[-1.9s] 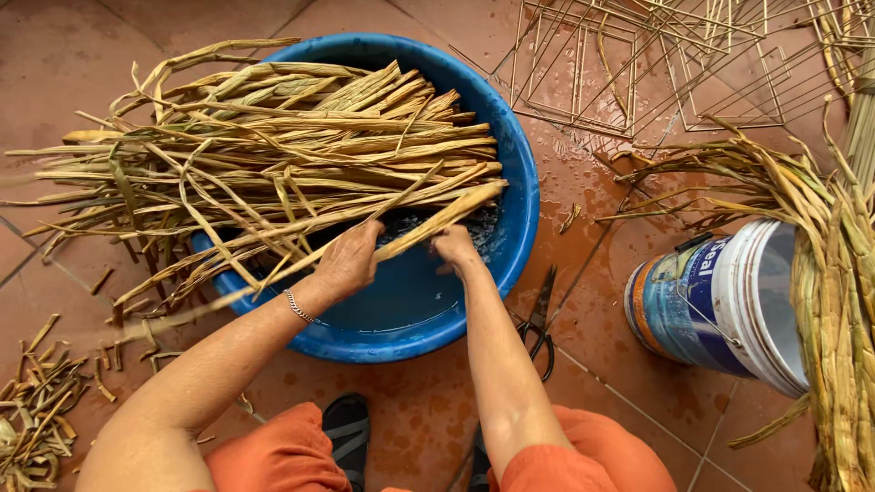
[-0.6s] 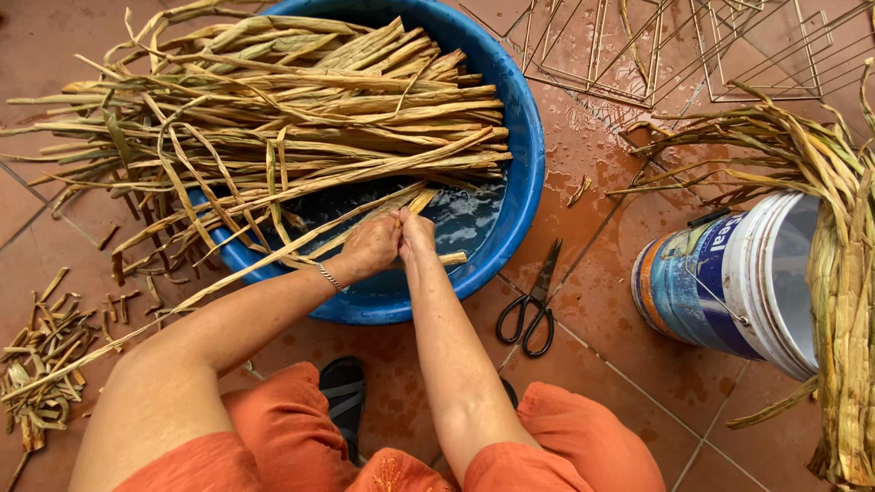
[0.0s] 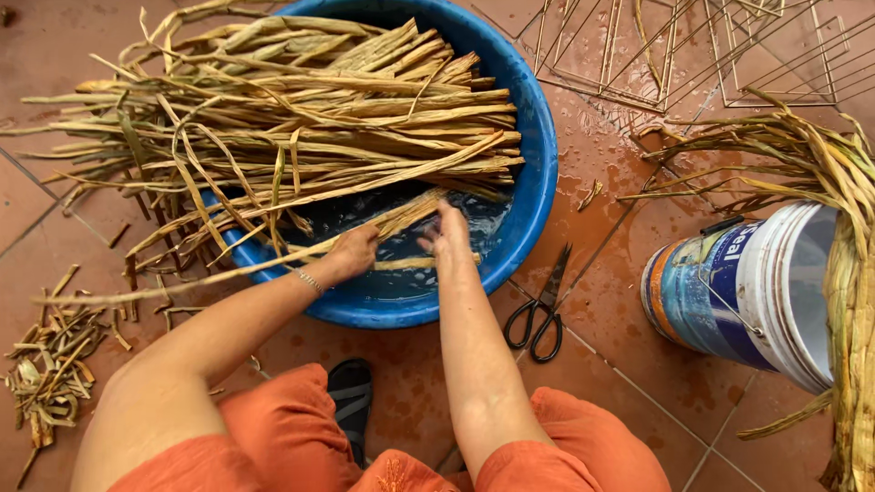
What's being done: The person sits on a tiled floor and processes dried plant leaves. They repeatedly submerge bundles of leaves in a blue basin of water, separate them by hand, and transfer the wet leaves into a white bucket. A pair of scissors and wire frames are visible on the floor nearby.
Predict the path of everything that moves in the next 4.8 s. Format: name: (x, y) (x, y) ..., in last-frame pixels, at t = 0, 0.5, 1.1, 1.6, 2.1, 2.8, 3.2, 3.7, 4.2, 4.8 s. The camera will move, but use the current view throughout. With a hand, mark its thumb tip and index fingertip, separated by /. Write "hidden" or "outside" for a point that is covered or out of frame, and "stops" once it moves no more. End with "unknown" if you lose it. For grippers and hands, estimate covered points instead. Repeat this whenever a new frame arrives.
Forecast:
small bunch of dried leaf strips: (390, 224) (392, 234) (409, 233) (421, 243) (406, 246) (415, 229) (410, 234) (409, 240) (401, 239) (413, 218)
left hand: (377, 241)/(379, 239) (386, 218)/(371, 199) (408, 236)/(397, 239) (410, 254)/(420, 242) (393, 216)/(390, 216) (410, 226)/(406, 229) (393, 234)/(387, 239) (374, 244)/(376, 239) (412, 188)/(409, 187) (416, 204)/(408, 214)
right hand: (436, 205)/(431, 207) (425, 206)/(416, 206) (413, 206)/(410, 206) (446, 195)/(437, 207) (458, 201)/(438, 211) (427, 195)/(428, 199) (440, 199)/(442, 203) (476, 185)/(476, 203) (424, 186)/(430, 187) (423, 183)/(425, 185)

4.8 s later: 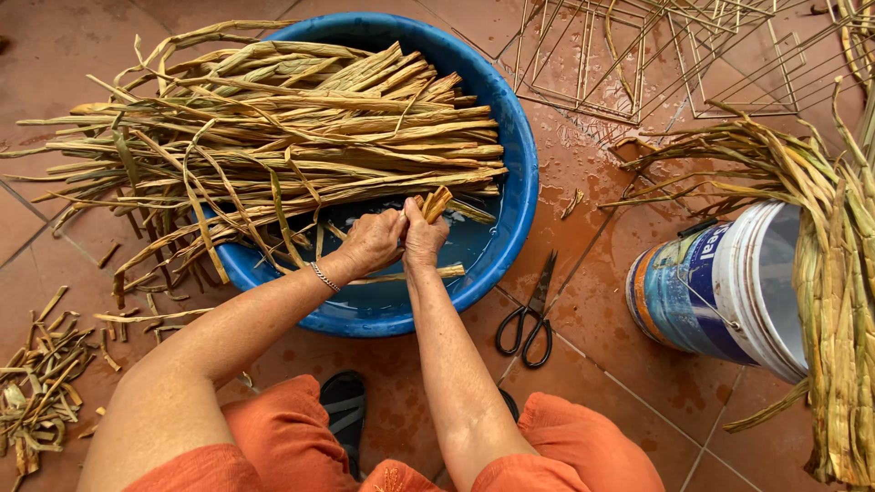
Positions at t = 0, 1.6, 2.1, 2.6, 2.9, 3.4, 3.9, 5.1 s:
small bunch of dried leaf strips: (403, 232) (365, 209) (322, 175) (251, 200) (368, 216) (374, 233) (394, 231) (393, 231)
left hand: (406, 219)/(398, 229) (378, 208)/(379, 209) (301, 100)/(308, 100) (283, 76)/(281, 72) (384, 219)/(386, 223) (382, 244)/(377, 251) (394, 240)/(389, 241) (390, 237)/(392, 240)
right hand: (413, 199)/(414, 201) (373, 250)/(377, 249) (403, 256)/(405, 252) (433, 269)/(431, 260) (406, 221)/(410, 204) (412, 221)/(409, 229) (429, 208)/(415, 208) (422, 206)/(412, 203)

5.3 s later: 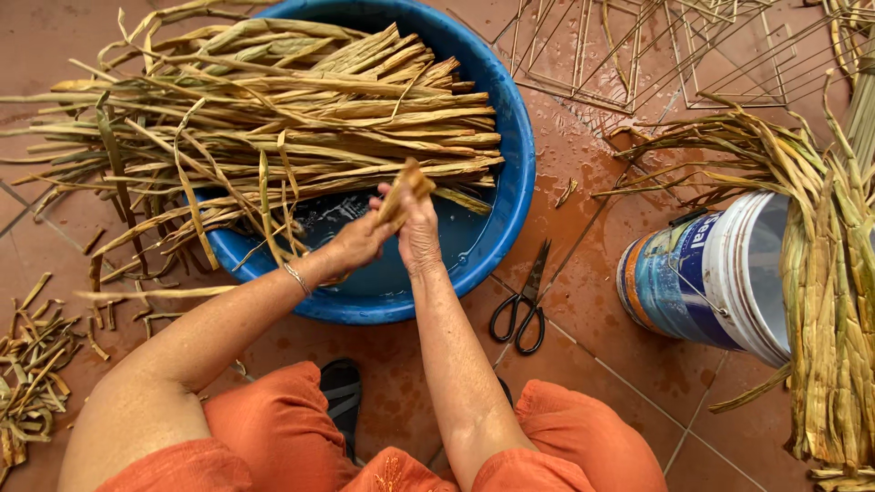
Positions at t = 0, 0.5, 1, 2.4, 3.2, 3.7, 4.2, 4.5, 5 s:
small bunch of dried leaf strips: (386, 219) (439, 227) (406, 222) (396, 257) (400, 236) (396, 254) (398, 262) (398, 261) (400, 254)
left hand: (394, 227)/(393, 225) (422, 243)/(411, 235) (296, 212)/(290, 213) (373, 189)/(381, 177) (396, 230)/(388, 237) (395, 222)/(395, 230) (416, 224)/(412, 229) (388, 229)/(391, 230) (398, 238)/(400, 243)
right hand: (408, 192)/(406, 178) (542, 171)/(532, 181) (562, 174)/(554, 186) (448, 184)/(444, 190) (427, 193)/(427, 196) (408, 196)/(414, 198) (423, 193)/(422, 200) (417, 203)/(414, 209) (421, 201)/(418, 205)

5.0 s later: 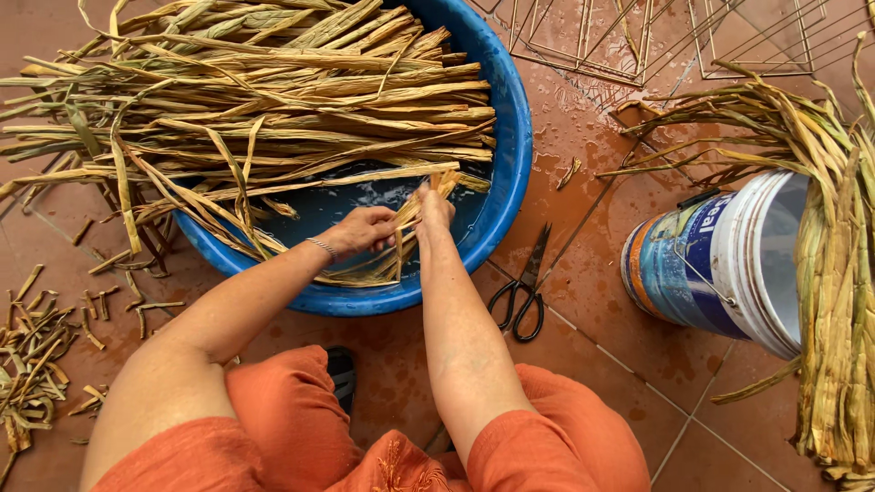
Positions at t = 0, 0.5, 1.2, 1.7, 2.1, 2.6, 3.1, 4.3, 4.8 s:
small bunch of dried leaf strips: (399, 239) (397, 237) (459, 196) (471, 202) (417, 248) (392, 247) (406, 256) (430, 210) (444, 214)
left hand: (395, 223)/(398, 228) (399, 201)/(394, 220) (414, 221)/(403, 227) (365, 243)/(362, 251) (313, 237)/(313, 236) (366, 269)/(356, 248) (372, 202)/(371, 185) (414, 214)/(407, 217) (304, 242)/(305, 239)
right hand: (420, 184)/(417, 188) (419, 175)/(411, 180) (594, 135)/(585, 133) (629, 133)/(618, 135) (457, 161)/(459, 170) (432, 168)/(430, 178) (438, 187)/(440, 189) (500, 146)/(490, 145) (579, 136)/(563, 147)

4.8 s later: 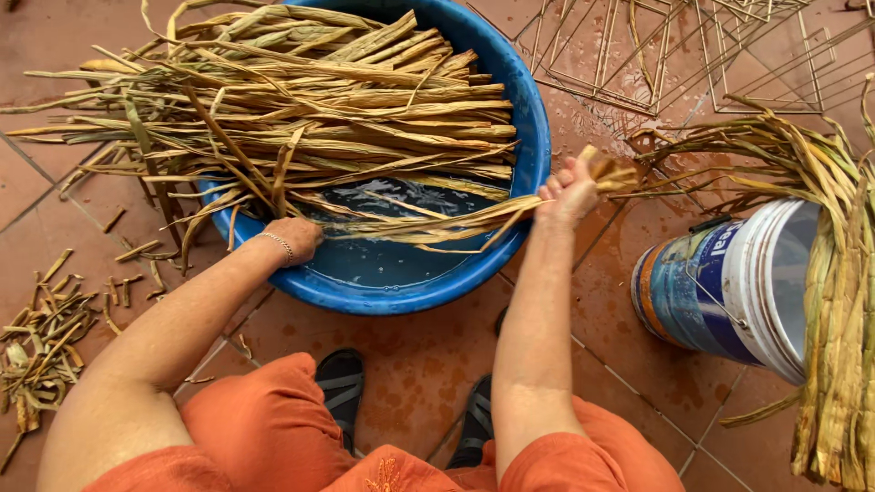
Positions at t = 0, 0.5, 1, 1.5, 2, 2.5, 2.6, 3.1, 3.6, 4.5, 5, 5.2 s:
small bunch of dried leaf strips: (451, 224) (406, 265) (409, 244) (402, 243) (400, 247) (399, 244) (399, 245) (404, 260) (406, 263) (403, 251) (444, 212) (466, 217)
left hand: (313, 244)/(314, 242) (381, 189)/(391, 163) (380, 218)/(381, 223) (345, 231)/(352, 228) (400, 202)/(396, 210) (406, 201)/(404, 214) (408, 197)/(405, 209) (415, 215)/(407, 226) (355, 215)/(355, 208) (414, 198)/(412, 218) (419, 218)/(409, 223) (389, 232)/(377, 232)
right hand: (586, 155)/(571, 165) (422, 209)/(421, 211) (463, 181)/(457, 189) (436, 180)/(432, 181) (420, 181)/(410, 176) (421, 172)/(414, 171) (416, 174)/(409, 173) (418, 195)/(417, 202) (449, 195)/(445, 202) (429, 174)/(419, 176) (533, 136)/(524, 141) (598, 144)/(587, 149)

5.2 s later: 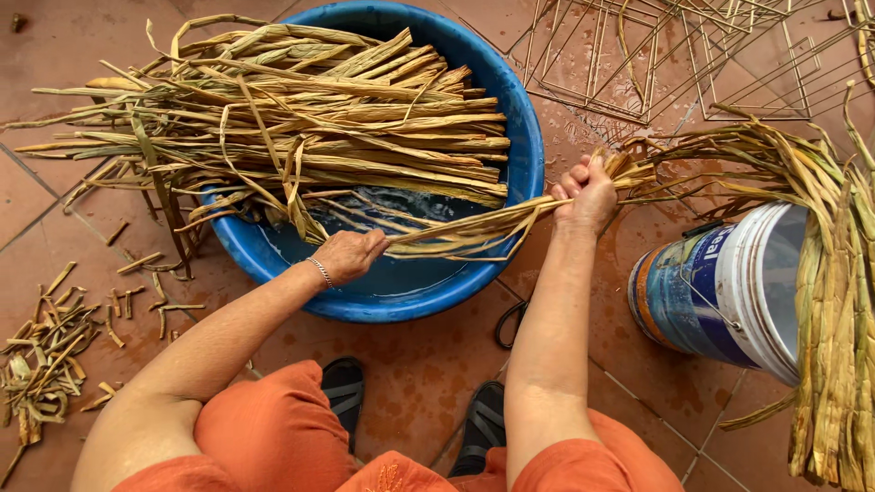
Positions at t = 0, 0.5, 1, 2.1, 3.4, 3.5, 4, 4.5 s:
small bunch of dried leaf strips: (465, 230) (492, 229) (524, 219) (431, 241) (394, 262) (396, 260) (384, 250) (391, 255)
left hand: (388, 245)/(377, 245) (398, 262)/(399, 244) (392, 253)/(400, 240) (337, 180)/(326, 168) (351, 249)/(355, 249) (354, 254)/(352, 254) (383, 206)/(382, 211) (402, 220)/(393, 225)
right hand: (594, 158)/(583, 162) (668, 154)/(646, 159) (739, 133)/(716, 134) (446, 154)/(458, 156) (410, 220)/(410, 217) (414, 216)/(416, 210) (387, 198)/(391, 189) (413, 200)/(412, 201)

